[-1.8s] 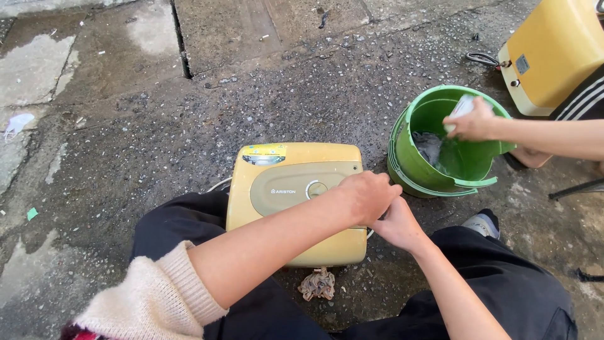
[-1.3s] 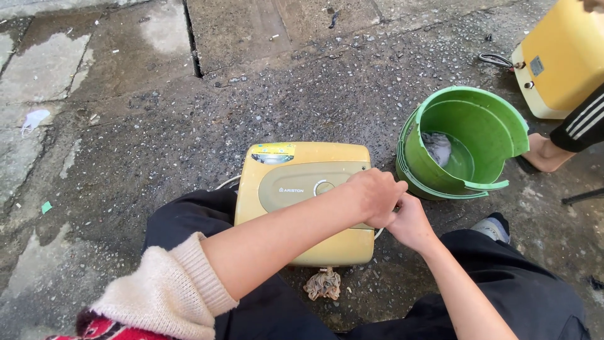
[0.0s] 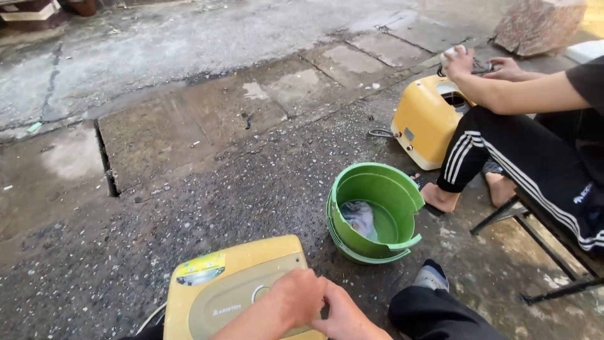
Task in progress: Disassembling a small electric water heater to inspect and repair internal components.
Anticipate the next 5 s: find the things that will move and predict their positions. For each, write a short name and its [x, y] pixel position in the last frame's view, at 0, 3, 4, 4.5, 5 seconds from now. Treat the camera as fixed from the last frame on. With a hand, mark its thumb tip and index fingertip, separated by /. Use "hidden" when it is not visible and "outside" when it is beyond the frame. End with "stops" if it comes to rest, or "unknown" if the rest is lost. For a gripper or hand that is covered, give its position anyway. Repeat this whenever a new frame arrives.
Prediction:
left hand: [320, 301]/[315, 294] [326, 306]/[319, 321] [324, 310]/[324, 287] [324, 300]/[316, 295] [322, 306]/[313, 295]
right hand: [308, 314]/[307, 302] [354, 282]/[354, 280] [318, 310]/[314, 307] [323, 321]/[320, 306] [318, 322]/[321, 325]

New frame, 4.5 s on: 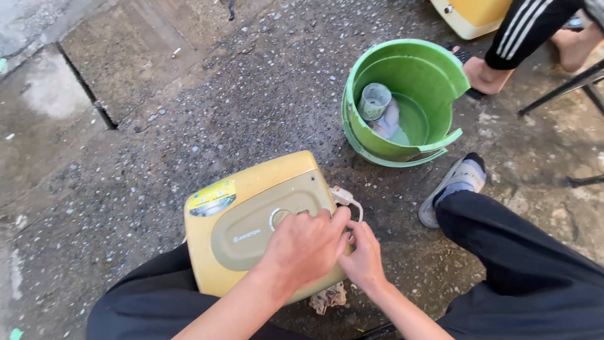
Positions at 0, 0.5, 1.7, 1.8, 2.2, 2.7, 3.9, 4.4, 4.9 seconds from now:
left hand: [343, 233]/[332, 230] [341, 239]/[329, 228] [356, 222]/[345, 213] [353, 215]/[341, 213] [351, 230]/[342, 207] [352, 236]/[333, 218] [353, 221]/[353, 207] [352, 206]/[339, 202] [349, 228]/[349, 202]
right hand: [344, 240]/[340, 226] [339, 242]/[343, 246] [338, 238]/[336, 220] [338, 235]/[342, 225] [345, 230]/[339, 232] [334, 240]/[331, 226] [342, 233]/[341, 220] [337, 237]/[333, 227] [345, 234]/[346, 245]

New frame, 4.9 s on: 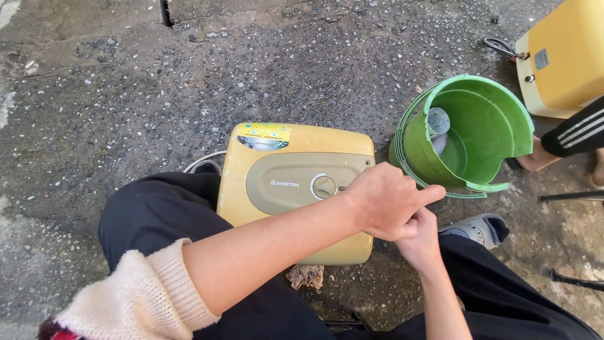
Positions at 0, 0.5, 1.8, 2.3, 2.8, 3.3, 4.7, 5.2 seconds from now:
orange and black screwdriver: hidden hidden [375, 190] [290, 177] [144, 228] hidden [265, 221] [252, 207]
left hand: [411, 219]/[422, 196] [417, 222]/[417, 200] [389, 170]/[349, 169] [269, 153]/[261, 169] [130, 173]/[137, 188] [233, 184]/[231, 190] [266, 194]/[263, 198] [260, 177]/[261, 179]
right hand: [392, 224]/[390, 233] [390, 226]/[391, 216] [378, 194]/[371, 207] [398, 231]/[384, 231] [359, 280]/[357, 279] [344, 255]/[341, 251] unknown

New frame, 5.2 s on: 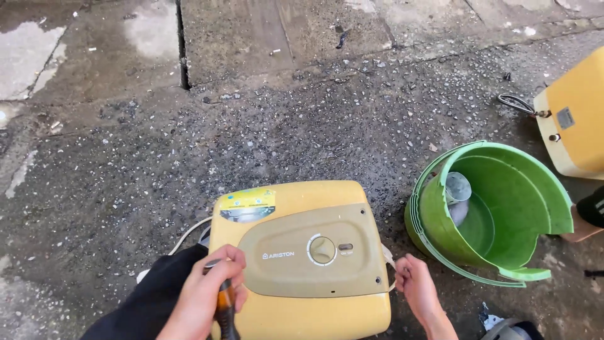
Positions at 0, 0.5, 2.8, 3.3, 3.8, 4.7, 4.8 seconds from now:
orange and black screwdriver: [225, 307] [180, 290] hidden hidden [209, 217] [188, 230] [193, 234]
olive water heater cover panel with dial: [312, 252] [308, 253] [406, 320] stops
left hand: [238, 267]/[239, 269] [192, 240]/[198, 245] unknown
right hand: [406, 259]/[407, 276] [358, 256]/[368, 265] [415, 287]/[422, 286] [399, 261]/[402, 261] [413, 299]/[415, 297] [396, 258]/[398, 260] [398, 258]/[399, 259]

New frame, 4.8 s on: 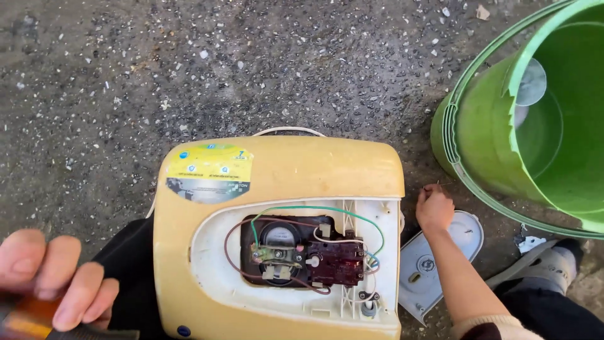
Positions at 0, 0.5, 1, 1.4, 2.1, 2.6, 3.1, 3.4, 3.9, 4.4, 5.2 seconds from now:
orange and black screwdriver: [47, 321] outside outside outside outside outside outside outside outside outside outside
left hand: [10, 261]/[18, 284] outside/[7, 292] outside outside/[2, 292] outside outside outside outside outside outside outside
right hand: [425, 190]/[426, 190] [450, 223]/[447, 219] [346, 315]/[349, 312] [340, 297]/[361, 304] [339, 310]/[354, 306] [341, 311]/[361, 311] [342, 316]/[355, 312] [343, 311]/[364, 322] [347, 310]/[362, 315] outside/[378, 331] outside

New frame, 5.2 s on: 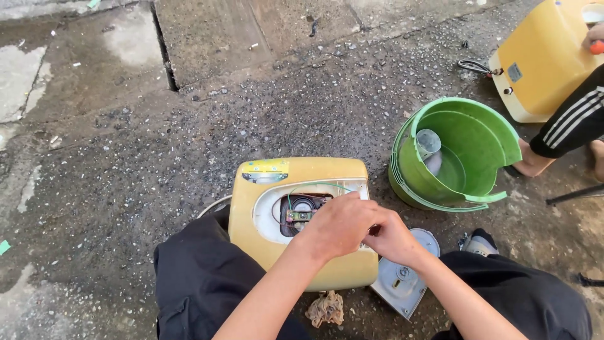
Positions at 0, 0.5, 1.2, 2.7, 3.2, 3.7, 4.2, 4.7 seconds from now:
orange and black screwdriver: [374, 229] [375, 229] [378, 227] [373, 213] [374, 219] [371, 212] [372, 207] [372, 213]
left hand: [367, 229]/[373, 226] [358, 228]/[350, 219] [375, 237]/[385, 230] [374, 217]/[371, 215] [372, 221]/[375, 218] [378, 219]/[376, 205] [378, 213]/[372, 200] [373, 220]/[375, 210]
right hand: [353, 232]/[355, 231] [347, 234]/[348, 226] [369, 232]/[363, 230] [358, 226]/[362, 221] [363, 225]/[371, 218] [359, 227]/[365, 217] [358, 225]/[362, 211] [369, 233]/[372, 221]

